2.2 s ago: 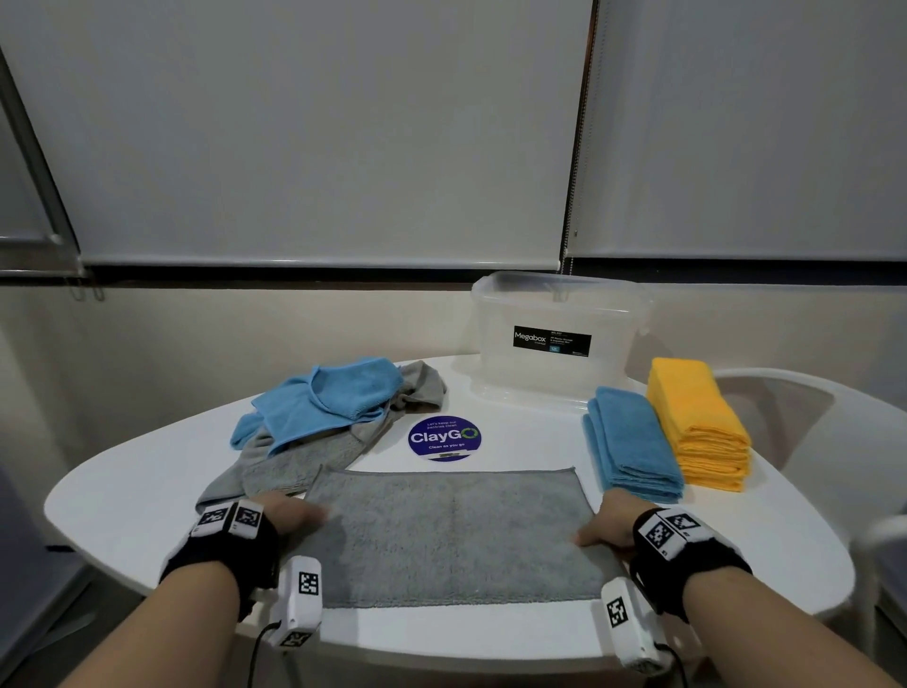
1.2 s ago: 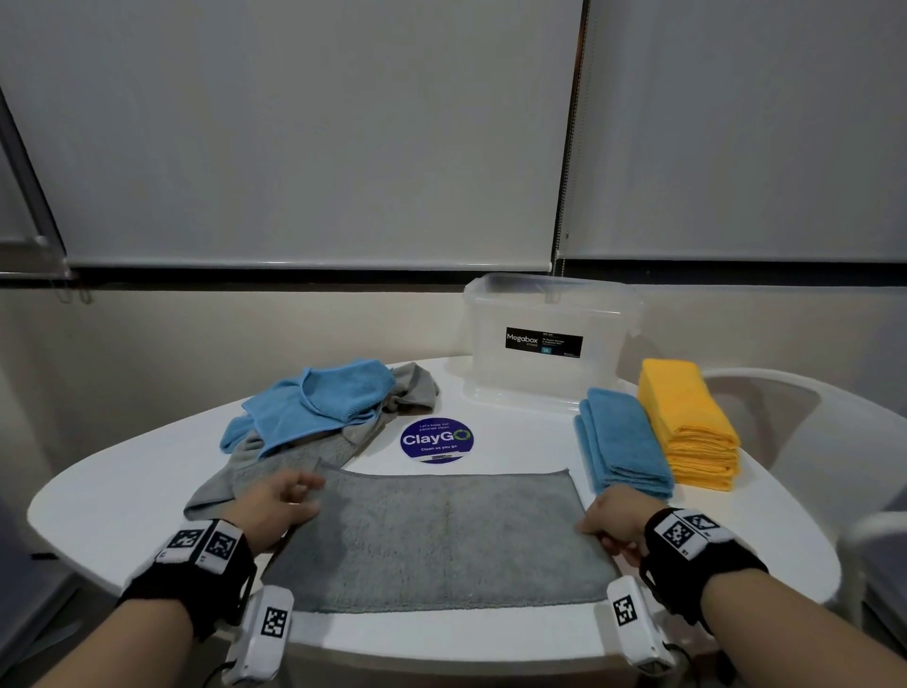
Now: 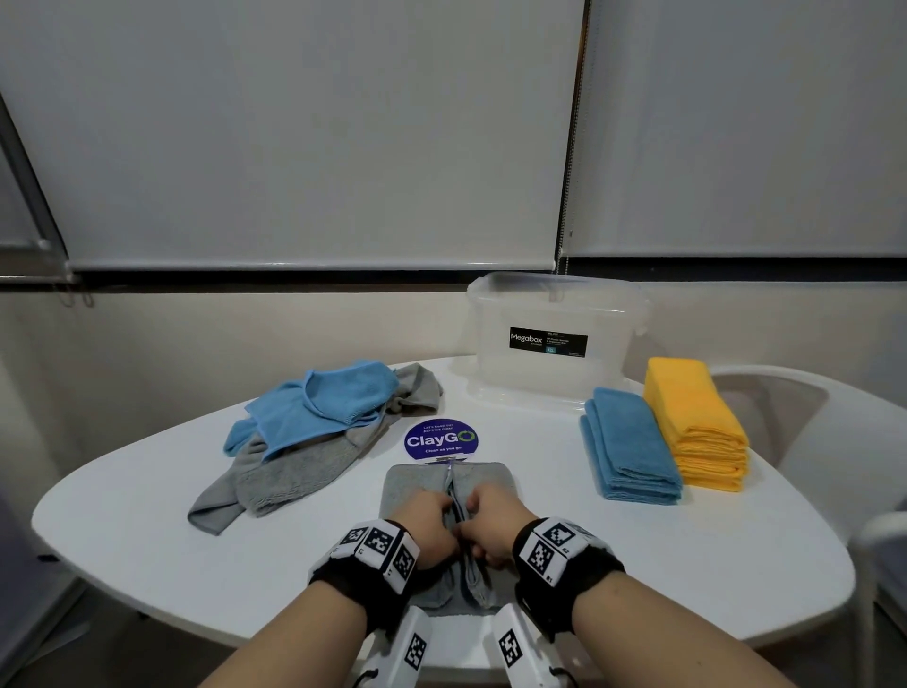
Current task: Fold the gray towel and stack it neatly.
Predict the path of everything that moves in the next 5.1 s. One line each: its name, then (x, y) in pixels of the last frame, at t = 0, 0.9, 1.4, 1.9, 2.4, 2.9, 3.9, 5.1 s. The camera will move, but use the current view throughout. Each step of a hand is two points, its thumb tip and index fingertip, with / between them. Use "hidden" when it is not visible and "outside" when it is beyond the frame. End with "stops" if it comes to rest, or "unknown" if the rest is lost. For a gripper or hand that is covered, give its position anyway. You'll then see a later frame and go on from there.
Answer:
left hand: (456, 537)/(456, 521) (458, 547)/(448, 516) (415, 528)/(424, 522) (432, 553)/(413, 508) (430, 542)/(409, 496) (474, 586)/(432, 527) (457, 521)/(435, 469) (438, 606)/(425, 497)
right hand: (462, 528)/(470, 524) (513, 524)/(490, 520) (528, 554)/(505, 552) (484, 569)/(471, 511) (509, 539)/(505, 494) (486, 599)/(488, 534) (458, 520)/(466, 474) (500, 563)/(497, 491)

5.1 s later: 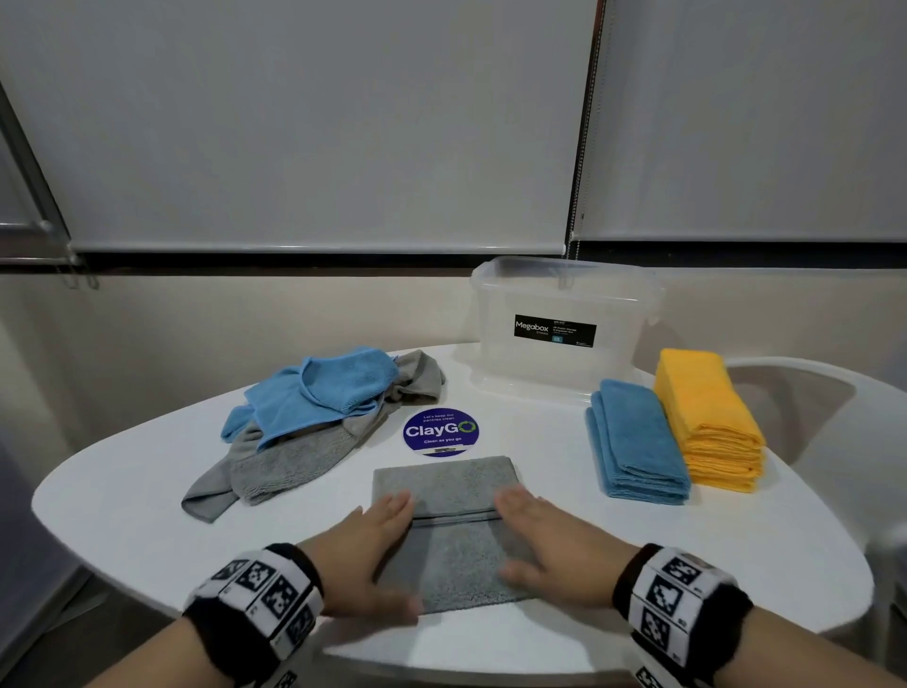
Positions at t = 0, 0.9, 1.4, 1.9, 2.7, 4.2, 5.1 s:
gray towel: (451, 532) (456, 528) (458, 517) (461, 517) (457, 517) (463, 516) (563, 444)
left hand: (425, 609)/(418, 493) (403, 502)/(388, 515) (391, 488)/(385, 496) (387, 491)/(375, 490) (386, 487)/(380, 487) (448, 510)/(443, 492) (543, 428)/(528, 408)
right hand: (492, 564)/(494, 488) (499, 511)/(514, 521) (506, 474)/(516, 497) (506, 484)/(513, 486) (525, 459)/(530, 487) (508, 539)/(484, 491) (672, 399)/(696, 380)

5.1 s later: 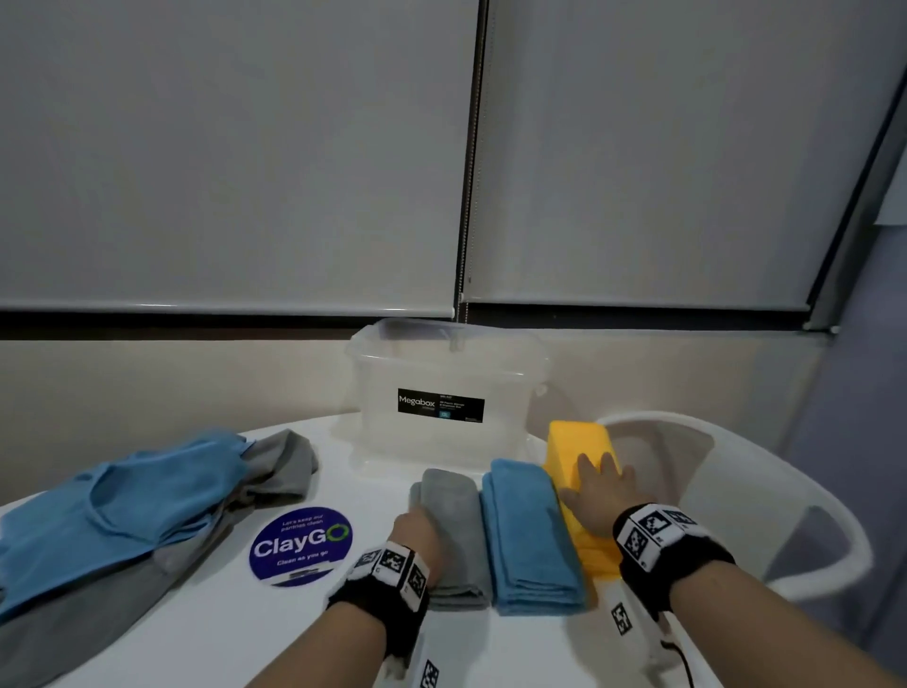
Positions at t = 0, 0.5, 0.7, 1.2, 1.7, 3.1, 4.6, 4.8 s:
gray towel: (278, 467) (278, 467) (278, 467) (278, 467) (262, 475) (316, 577) (205, 618) (196, 635)
crumpled blue towel: (120, 508) (120, 508) (120, 508) (120, 508) (90, 503) hidden hidden hidden
left hand: (428, 528)/(413, 501) (442, 540)/(432, 513) (412, 542)/(411, 512) (221, 556)/(232, 489) (166, 560)/(180, 527) (226, 466)/(224, 448) outside outside
right hand: (562, 484)/(584, 458) (555, 500)/(587, 463) (502, 477)/(517, 428) (285, 521)/(288, 507) (274, 496)/(275, 501) (308, 401)/(197, 415) (471, 341)/(463, 359) (469, 365)/(466, 378)

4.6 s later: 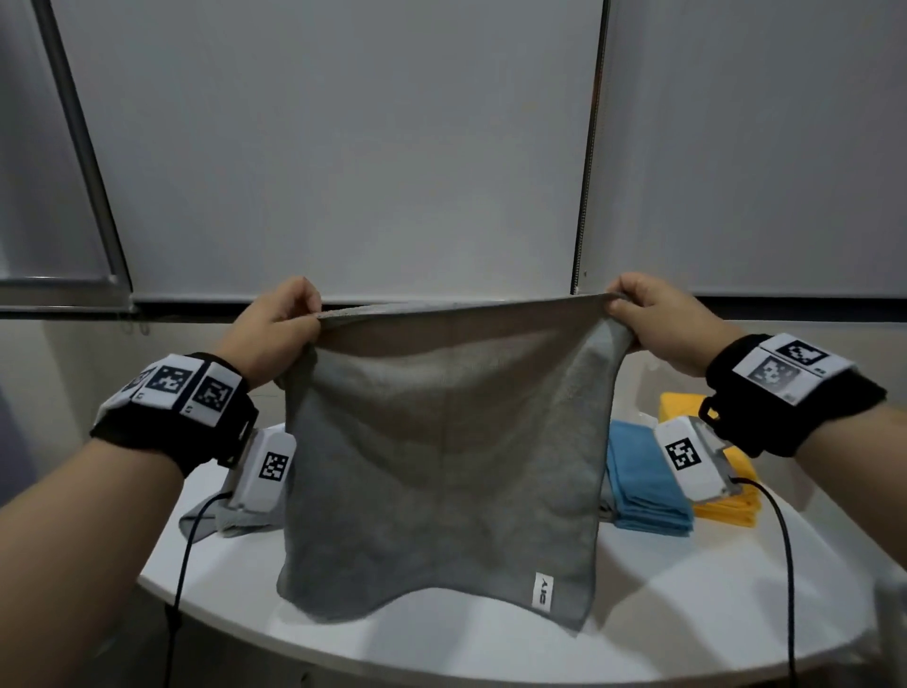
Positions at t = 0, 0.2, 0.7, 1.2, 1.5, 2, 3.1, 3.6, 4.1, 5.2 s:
gray towel: (448, 454) (447, 458) (445, 464) (432, 536) (432, 571) (434, 578) (437, 550) (437, 529) (431, 482) (439, 477)
left hand: (314, 329)/(324, 318) (310, 325)/(310, 324) (257, 297)/(254, 293) (309, 403)/(314, 397) (291, 509)/(287, 506) (276, 608)/(285, 602) (283, 602)/(305, 587) (307, 511)/(314, 509) (286, 436)/(292, 423) (291, 431)/(288, 432)
right hand: (605, 300)/(602, 309) (605, 314)/(604, 320) (602, 288)/(603, 288) (549, 389)/(551, 387) (570, 478)/(578, 477) (571, 592)/(579, 591) (589, 582)/(574, 585) (575, 511)/(565, 513) (570, 418)/(582, 412) (581, 413)/(576, 416)

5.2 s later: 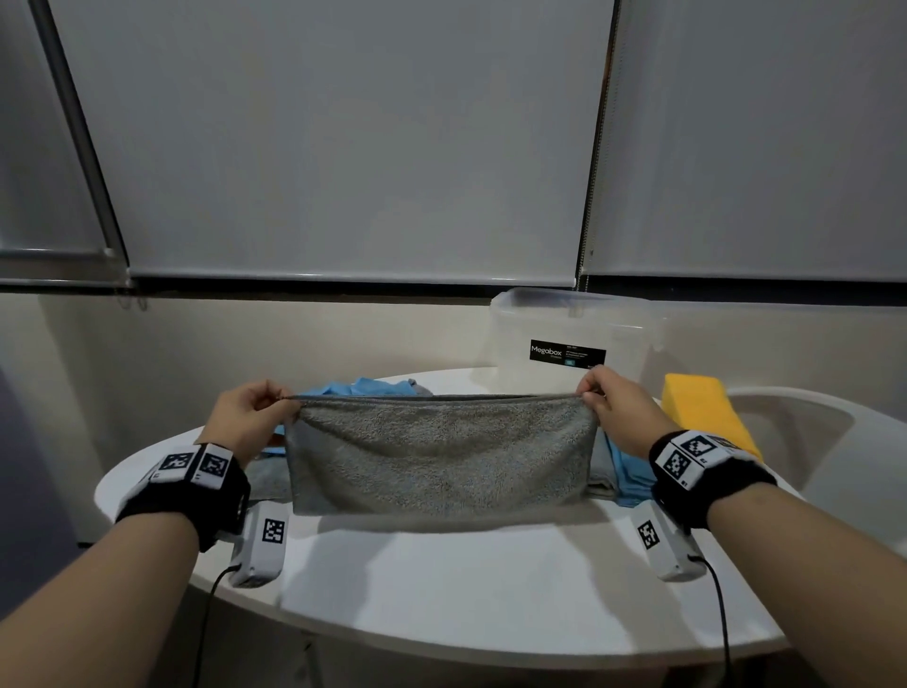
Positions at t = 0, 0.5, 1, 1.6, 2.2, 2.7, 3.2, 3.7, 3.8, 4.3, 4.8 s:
gray towel: (442, 454) (428, 460) (429, 547) (433, 548) (441, 547) (440, 540) (440, 539) (427, 540) stops
left hand: (294, 406)/(291, 406) (271, 415)/(269, 394) (281, 480)/(282, 478) (353, 481)/(353, 469) (419, 543)/(390, 492) (419, 537)/(389, 481) (424, 532)/(341, 478) (371, 527)/(322, 476) (370, 528)/(320, 475) (418, 545)/(405, 503) (401, 565)/(376, 524)
right hand: (587, 391)/(582, 394) (594, 397)/(589, 405) (566, 457)/(566, 460) (491, 480)/(493, 472) (475, 534)/(511, 477) (473, 531)/(512, 474) (475, 531)/(527, 469) (476, 529)/(524, 468) (476, 530)/(527, 467) (438, 558)/(443, 500) (492, 559)/(506, 516)

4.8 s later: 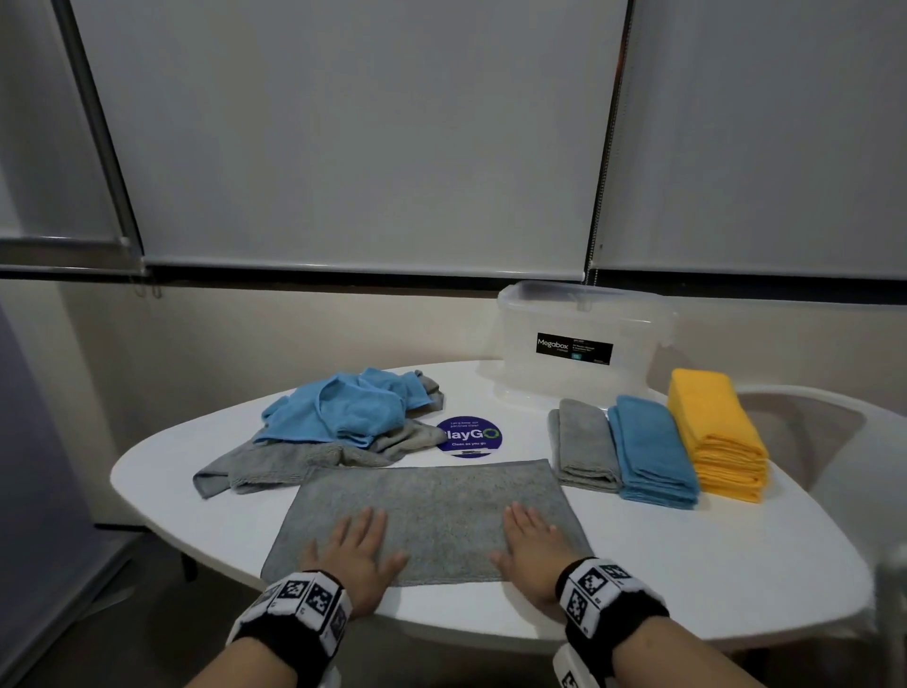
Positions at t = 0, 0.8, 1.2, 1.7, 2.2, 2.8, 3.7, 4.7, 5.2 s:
gray towel: (432, 523) (434, 526) (438, 528) (433, 529) (441, 525) (440, 519) (482, 543) (468, 524) (464, 524)
left hand: (404, 550)/(381, 509) (322, 513)/(313, 516) (319, 519)/(306, 525) (319, 510)/(306, 523) (366, 473)/(374, 456) (439, 508)/(435, 501) (437, 546)/(467, 525) (410, 514)/(416, 508) (452, 515)/(465, 485)
right hand: (494, 547)/(509, 505) (554, 514)/(549, 512) (548, 514)/(559, 506) (547, 518)/(559, 508) (526, 491)/(531, 477) (452, 518)/(454, 515) (528, 494)/(522, 481) (530, 514)/(532, 498) (487, 520)/(470, 486)

